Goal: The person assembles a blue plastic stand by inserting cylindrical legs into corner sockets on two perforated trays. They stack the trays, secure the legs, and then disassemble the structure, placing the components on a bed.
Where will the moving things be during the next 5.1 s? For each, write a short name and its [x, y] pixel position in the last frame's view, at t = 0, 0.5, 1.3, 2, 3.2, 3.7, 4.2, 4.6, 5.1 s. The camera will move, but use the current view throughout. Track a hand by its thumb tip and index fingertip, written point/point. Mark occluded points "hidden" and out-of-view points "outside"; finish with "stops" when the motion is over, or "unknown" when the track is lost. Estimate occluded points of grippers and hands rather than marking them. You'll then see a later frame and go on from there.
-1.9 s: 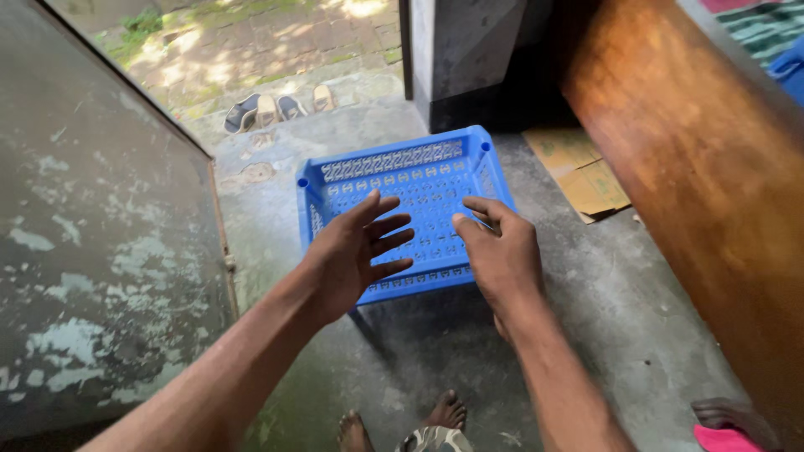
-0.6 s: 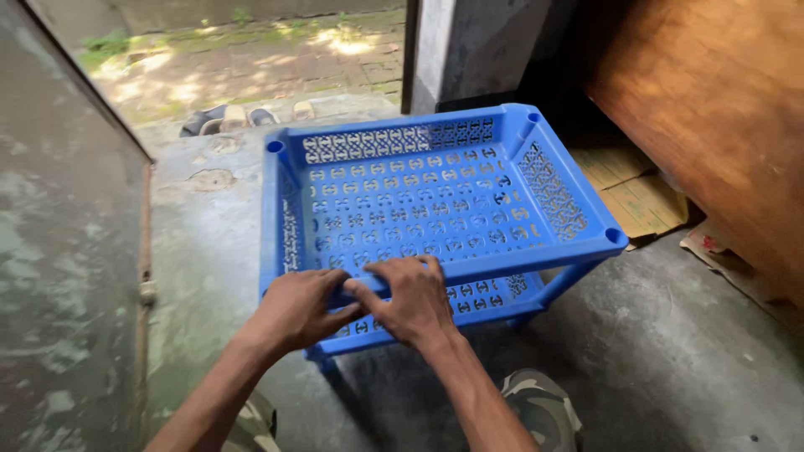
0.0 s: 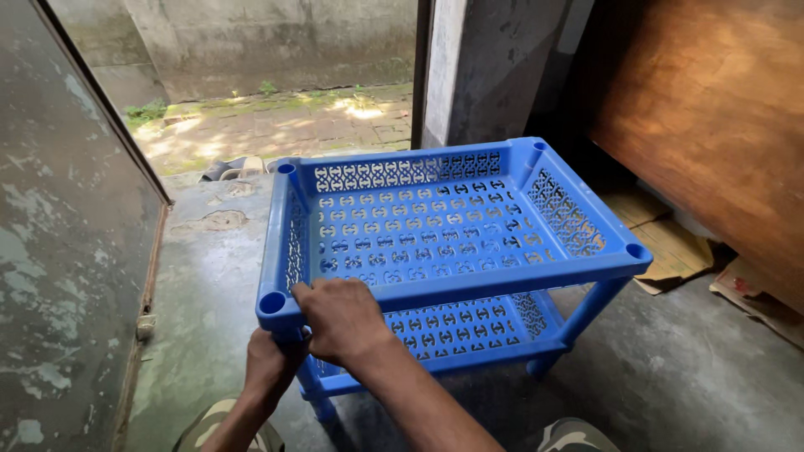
blue perforated plastic tray: [433, 229] [436, 217] [435, 218] [455, 212] [480, 225] [477, 226] [470, 235] [459, 243] [469, 239]
blue plastic tray with legs: [433, 320] [428, 319] [405, 303] [421, 320] [461, 348] [460, 350] [465, 353] [439, 359] [444, 350]
left hand: [309, 335]/[304, 331] [321, 336]/[318, 330] [459, 360]/[444, 340] [340, 264]/[336, 228] [439, 362]/[423, 328] [430, 348]/[424, 342] [478, 364]/[460, 332] [391, 346]/[398, 343] [381, 255]/[382, 264]
right hand: [311, 328]/[306, 306] [305, 321]/[302, 295] [465, 346]/[447, 316] [378, 289]/[403, 278] [376, 335]/[421, 300] [369, 322]/[421, 290] [410, 343]/[452, 323] [407, 311]/[444, 290] [452, 357]/[458, 327]

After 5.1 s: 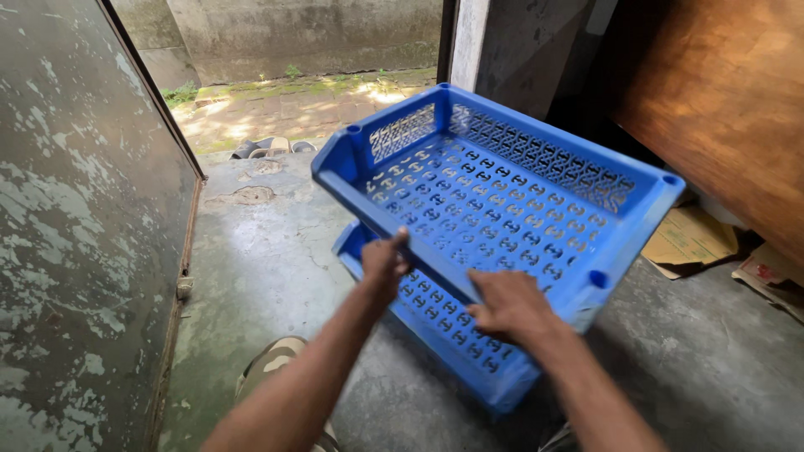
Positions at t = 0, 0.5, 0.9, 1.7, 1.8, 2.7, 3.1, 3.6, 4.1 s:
blue perforated plastic tray: [492, 207] [514, 220] [514, 221] [521, 218] [519, 219] [539, 221] stops
blue plastic tray with legs: [465, 308] [488, 320] [491, 322] [502, 325] [510, 324] [466, 312] [463, 315] [457, 318] [472, 331]
left hand: [409, 219]/[408, 229] [405, 324]/[392, 309] [374, 247]/[362, 244] [381, 273]/[376, 281] [381, 282]/[382, 274] [376, 265]/[347, 247] [374, 222]/[370, 197] [365, 230]/[355, 245] [482, 272]/[430, 256]
right hand: [472, 315]/[478, 289] [434, 312]/[442, 267] [378, 296]/[357, 215] [412, 317]/[362, 279] [436, 323]/[385, 293] [398, 273]/[419, 236] [375, 229]/[381, 213] [371, 219]/[387, 208] [466, 210]/[478, 205]

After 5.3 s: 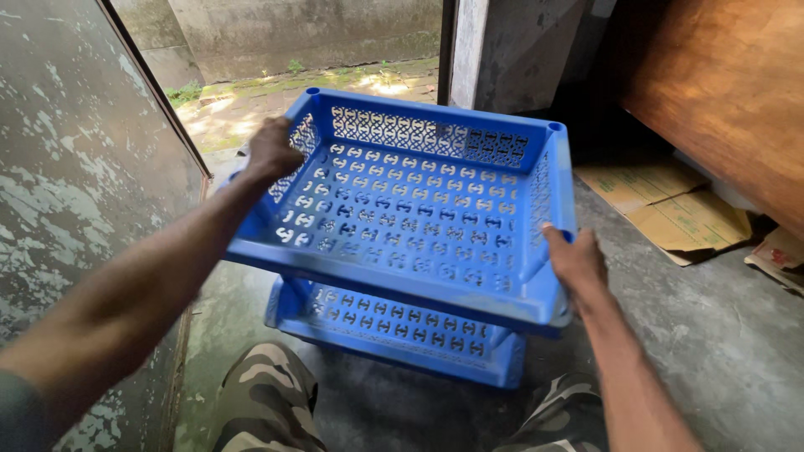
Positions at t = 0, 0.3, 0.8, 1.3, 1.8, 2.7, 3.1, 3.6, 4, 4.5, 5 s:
blue perforated plastic tray: [404, 207] [361, 208] [359, 206] [360, 207] [355, 203] [368, 198] [364, 204] stops
blue plastic tray with legs: [402, 314] [370, 328] [365, 325] [365, 329] [365, 327] [396, 315] [399, 317] [397, 315] [395, 315] [394, 320] [396, 323]
left hand: [305, 150]/[296, 118] [524, 214]/[488, 212] [504, 265]/[485, 249] [508, 259]/[494, 255] [499, 260]/[486, 252] [458, 283]/[448, 234] [537, 265]/[522, 237] [526, 257]/[538, 231] [522, 257]/[534, 231] [495, 281]/[526, 230] [510, 279]/[529, 234]
right hand: [542, 226]/[565, 241] [514, 243]/[500, 258] [474, 304]/[477, 290] [478, 296]/[477, 287] [464, 302]/[466, 282] [508, 266]/[549, 247] [495, 261]/[510, 256] [495, 260]/[506, 258] [490, 260]/[502, 257] [481, 258]/[482, 246] [490, 251]/[506, 249]

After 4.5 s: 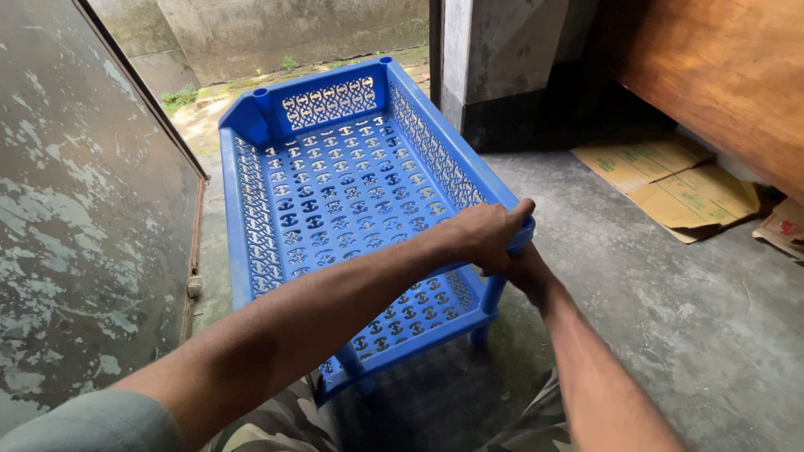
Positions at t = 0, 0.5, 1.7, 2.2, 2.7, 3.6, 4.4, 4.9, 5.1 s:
blue perforated plastic tray: [352, 195] [352, 198] [357, 187] [355, 202] [357, 203] [397, 190] [405, 179] stops
blue plastic tray with legs: [389, 311] [391, 314] [392, 312] [394, 315] [390, 309] [414, 296] [411, 272] [414, 269] [415, 267]
left hand: [489, 268]/[519, 214] [504, 265]/[522, 218] [510, 252]/[527, 198] [497, 268]/[522, 198] [229, 280]/[234, 253] [431, 352]/[408, 310] [446, 302]/[431, 285] [458, 296]/[442, 282] [457, 307]/[442, 269]
right hand: [474, 245]/[476, 233] [482, 238]/[499, 235] [480, 253]/[486, 266] [470, 270]/[481, 264] [349, 279]/[386, 291] [441, 240]/[453, 237] [430, 235]/[434, 240] [419, 227]/[448, 243] [417, 228]/[471, 239]

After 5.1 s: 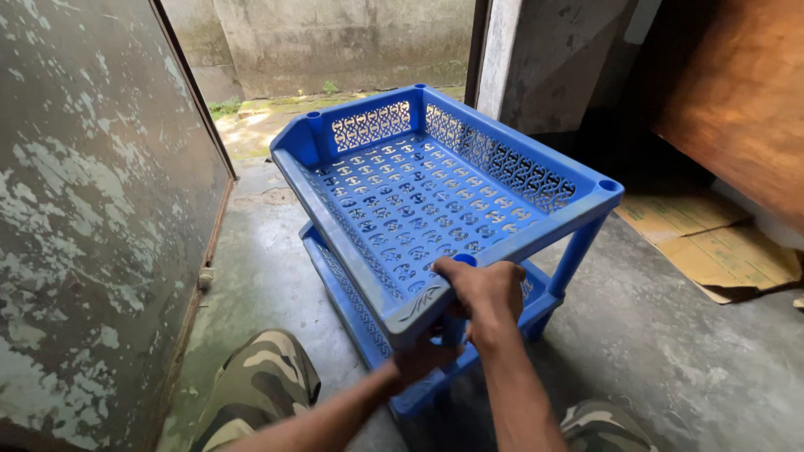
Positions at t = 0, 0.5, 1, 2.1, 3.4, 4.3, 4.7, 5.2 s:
blue perforated plastic tray: [430, 201] [459, 215] [498, 229] [547, 235] [538, 241] [537, 243] [536, 236] [519, 237]
blue plastic tray with legs: [427, 295] [433, 321] [472, 334] [516, 350] [487, 351] [478, 354] [473, 350] [466, 350]
left hand: [465, 344]/[454, 302] [291, 181]/[333, 202] [351, 257]/[351, 267] [400, 255]/[404, 259] [383, 320]/[343, 305] [366, 295]/[376, 284] [338, 239]/[372, 230] [381, 199]/[372, 213]
right hand: [433, 255]/[488, 274] [584, 266]/[584, 263] [560, 256]/[621, 240] [349, 261]/[391, 217] [392, 282]/[381, 260] [408, 284]/[436, 249] [590, 267]/[644, 245] [608, 294]/[648, 282]

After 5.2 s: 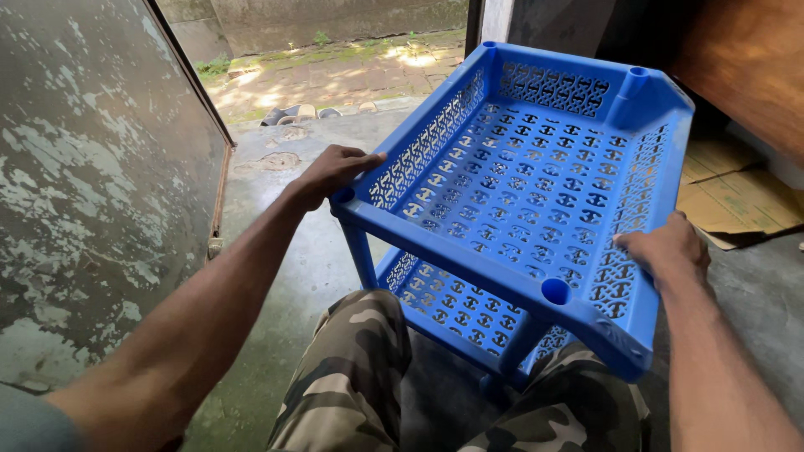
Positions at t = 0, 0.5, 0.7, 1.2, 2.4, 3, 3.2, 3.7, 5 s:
blue perforated plastic tray: [530, 188] [510, 184] [501, 178] [491, 167] [413, 160] [400, 168] [399, 170] [398, 170] [385, 117]
blue plastic tray with legs: [477, 301] [466, 296] [460, 290] [460, 285] [425, 283] [414, 288] [412, 290] [407, 296] [386, 264]
left hand: [387, 155]/[379, 170] [367, 177]/[362, 174] [358, 175]/[349, 173] [358, 157]/[342, 156] [495, 254]/[506, 228] [511, 295]/[530, 226] [527, 295]/[532, 256] [515, 286]/[525, 269] [431, 203]/[455, 187]
right hand: [619, 241]/[661, 228] [604, 233]/[625, 220] [595, 228]/[618, 217] [587, 213]/[612, 207] [503, 264]/[477, 257] [564, 231]/[547, 214] [536, 248]/[540, 229] [547, 236]/[525, 226] [468, 227]/[475, 237]

